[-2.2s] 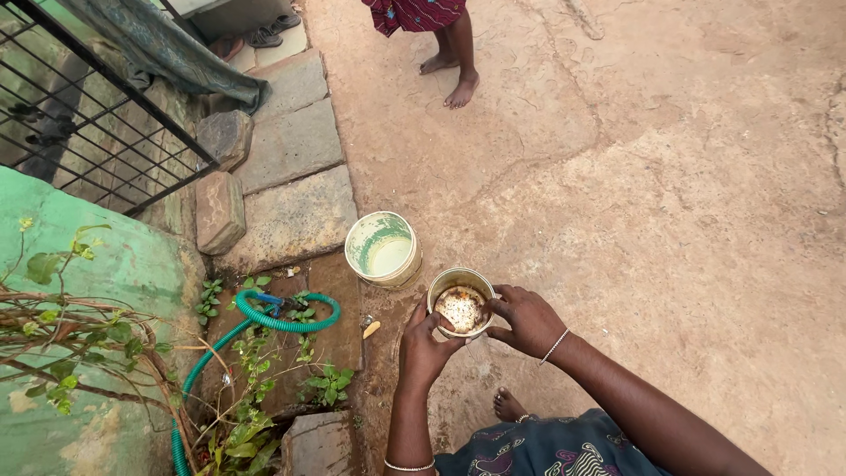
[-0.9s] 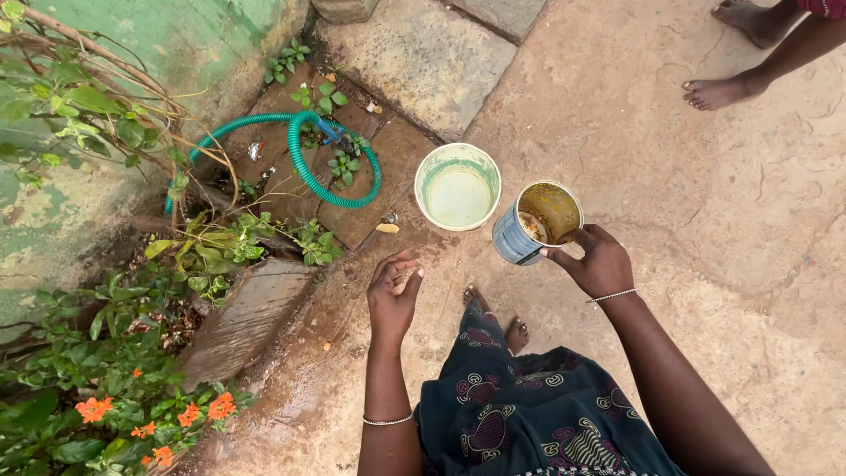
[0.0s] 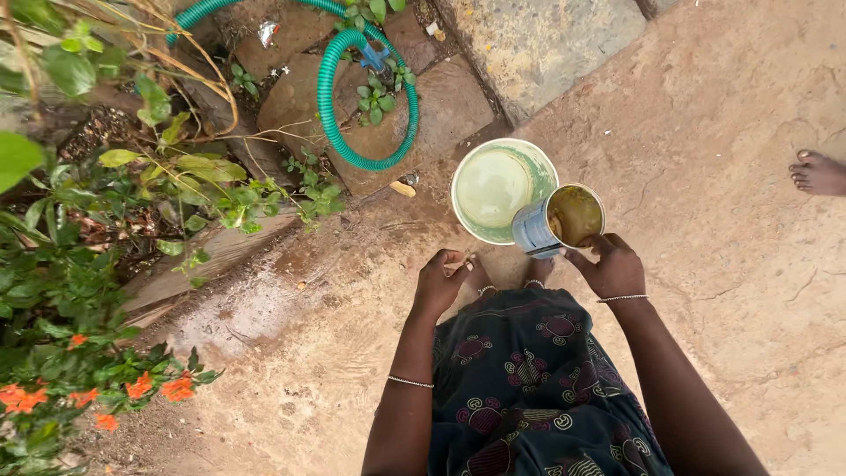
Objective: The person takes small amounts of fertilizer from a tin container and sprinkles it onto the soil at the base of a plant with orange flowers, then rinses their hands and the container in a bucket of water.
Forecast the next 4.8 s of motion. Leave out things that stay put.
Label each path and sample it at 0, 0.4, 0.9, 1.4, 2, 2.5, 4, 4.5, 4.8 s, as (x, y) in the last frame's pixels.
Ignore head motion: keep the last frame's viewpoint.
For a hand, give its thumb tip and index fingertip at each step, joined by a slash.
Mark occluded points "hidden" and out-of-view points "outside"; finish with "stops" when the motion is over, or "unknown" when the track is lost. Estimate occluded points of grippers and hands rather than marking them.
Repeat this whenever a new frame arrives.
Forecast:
blue and white tin can: (558, 221) (530, 201) (517, 173) (531, 178) (500, 187) (510, 189) outside outside outside
white and green plastic bucket: (504, 192) (504, 192) (539, 174) (537, 178) (527, 174) (508, 167) (508, 167) (508, 167) hidden
left hand: (467, 264)/(458, 255) (490, 238)/(475, 237) (496, 226)/(482, 209) (495, 236)/(484, 222) (505, 231)/(469, 217) (524, 247)/(497, 202) outside outside outside
right hand: (564, 253)/(586, 243) (534, 222)/(547, 216) (516, 192)/(526, 176) (513, 190)/(513, 184) (512, 210)/(518, 192) (526, 219)/(535, 195) outside (194, 445)/(190, 433) (110, 423)/(120, 414)

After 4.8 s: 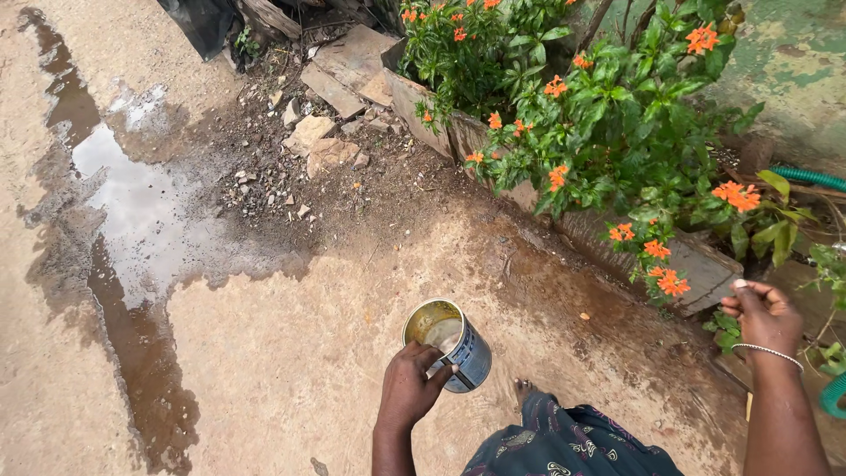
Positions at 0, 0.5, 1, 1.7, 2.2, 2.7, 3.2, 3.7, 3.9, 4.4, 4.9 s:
blue and white tin can: (448, 344) (353, 225) (327, 136) (372, 49) (385, 1) outside outside outside outside outside outside
left hand: (452, 367)/(439, 350) (356, 245)/(349, 241) (327, 150)/(323, 144) (366, 61)/(365, 59) (376, 11)/(376, 9) outside outside outside outside outside outside
right hand: (734, 279)/(732, 280) (538, 173)/(536, 179) (532, 152)/(527, 157) (517, 100)/(521, 97) (514, 67)/(502, 79) (514, 55)/(506, 66) (520, 17)/(511, 25) outside outside outside outside

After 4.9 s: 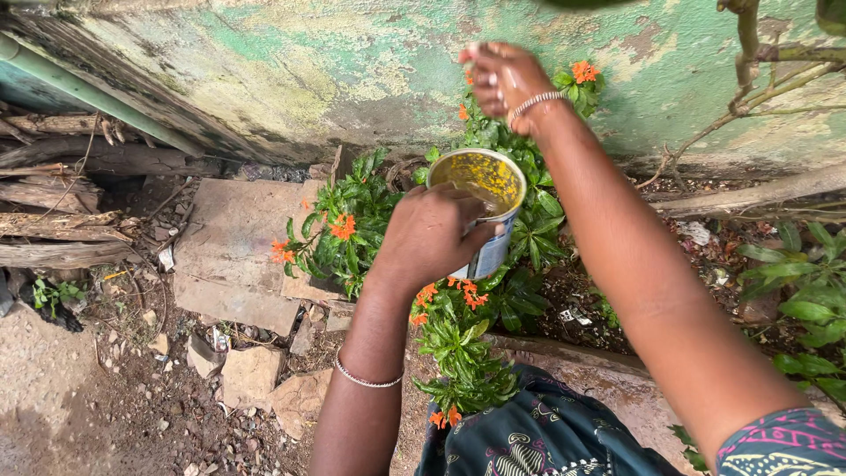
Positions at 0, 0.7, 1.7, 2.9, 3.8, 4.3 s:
blue and white tin can: (477, 210) (439, 255) (460, 234) (369, 260) (445, 280) (414, 364)
left hand: (492, 232)/(479, 221) (467, 248)/(461, 231) (487, 225)/(476, 210) (388, 255)/(369, 251) (463, 294)/(449, 280) (427, 374)/(409, 360)
right hand: (483, 57)/(475, 72) (502, 40)/(497, 47) (541, 41)/(544, 42) (500, 59)/(507, 63) (502, 179)/(514, 176) (550, 216)/(551, 199)

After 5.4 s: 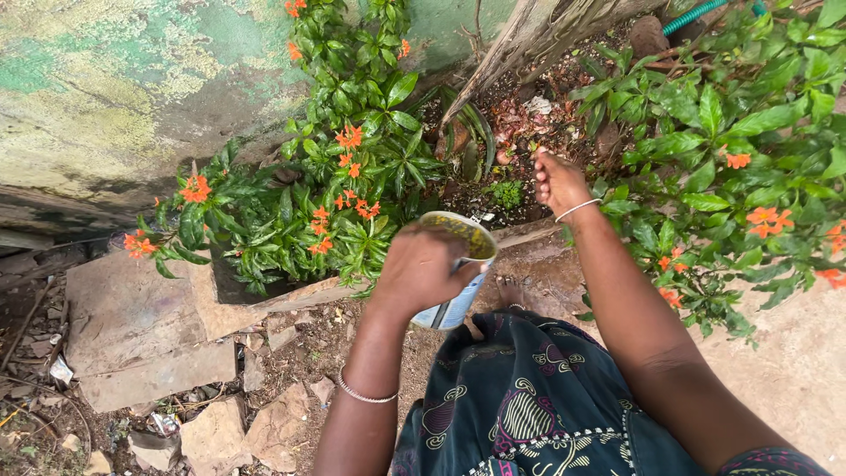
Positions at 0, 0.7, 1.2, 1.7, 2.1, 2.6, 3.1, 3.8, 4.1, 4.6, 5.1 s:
blue and white tin can: (453, 270) (473, 227) (517, 200) (464, 222) (472, 228) (487, 167) (476, 216) (506, 217) (478, 259) (479, 298) (586, 301)
left hand: (481, 268)/(467, 258) (497, 229)/(482, 225) (539, 219)/(523, 214) (483, 226)/(468, 224) (495, 224)/(475, 224) (510, 178)/(492, 176) (499, 219)/(474, 221) (529, 221)/(509, 219) (492, 257)/(473, 257) (489, 295)/(471, 292) (610, 305)/(600, 293)
right hand: (541, 152)/(537, 169) (530, 125)/(538, 147) (513, 139)/(518, 159) (493, 19)/(489, 21) (520, 69)/(511, 72) (480, 44)/(485, 67) (513, 87)/(532, 75) (513, 105)/(524, 119) (521, 134)/(537, 128) (561, 174)/(567, 126) (587, 215)/(575, 229)

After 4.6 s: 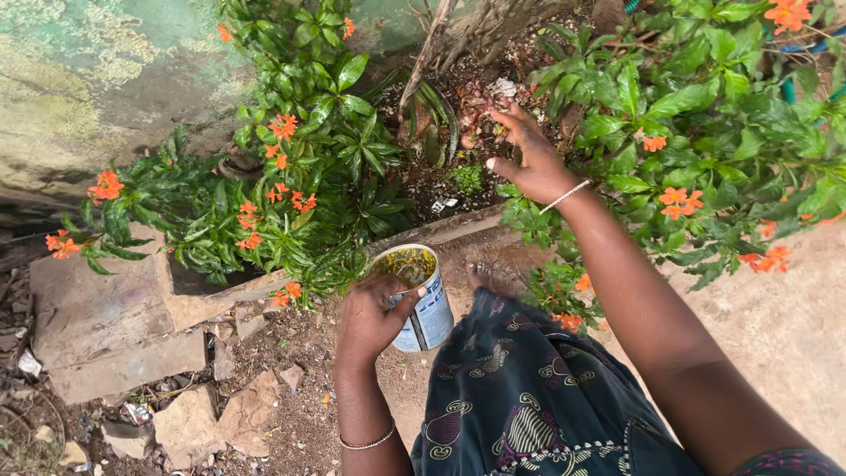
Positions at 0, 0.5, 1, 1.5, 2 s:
blue and white tin can: (411, 296) (514, 294) (512, 278) (633, 192) (606, 241)
left hand: (420, 293)/(405, 291) (537, 296)/(528, 285) (529, 273)/(508, 267) (676, 188)/(667, 173) (636, 223)/(603, 220)
right hand: (493, 168)/(495, 120) (533, 207)/(523, 220) (596, 103)/(628, 105) (587, 98)/(576, 117) outside

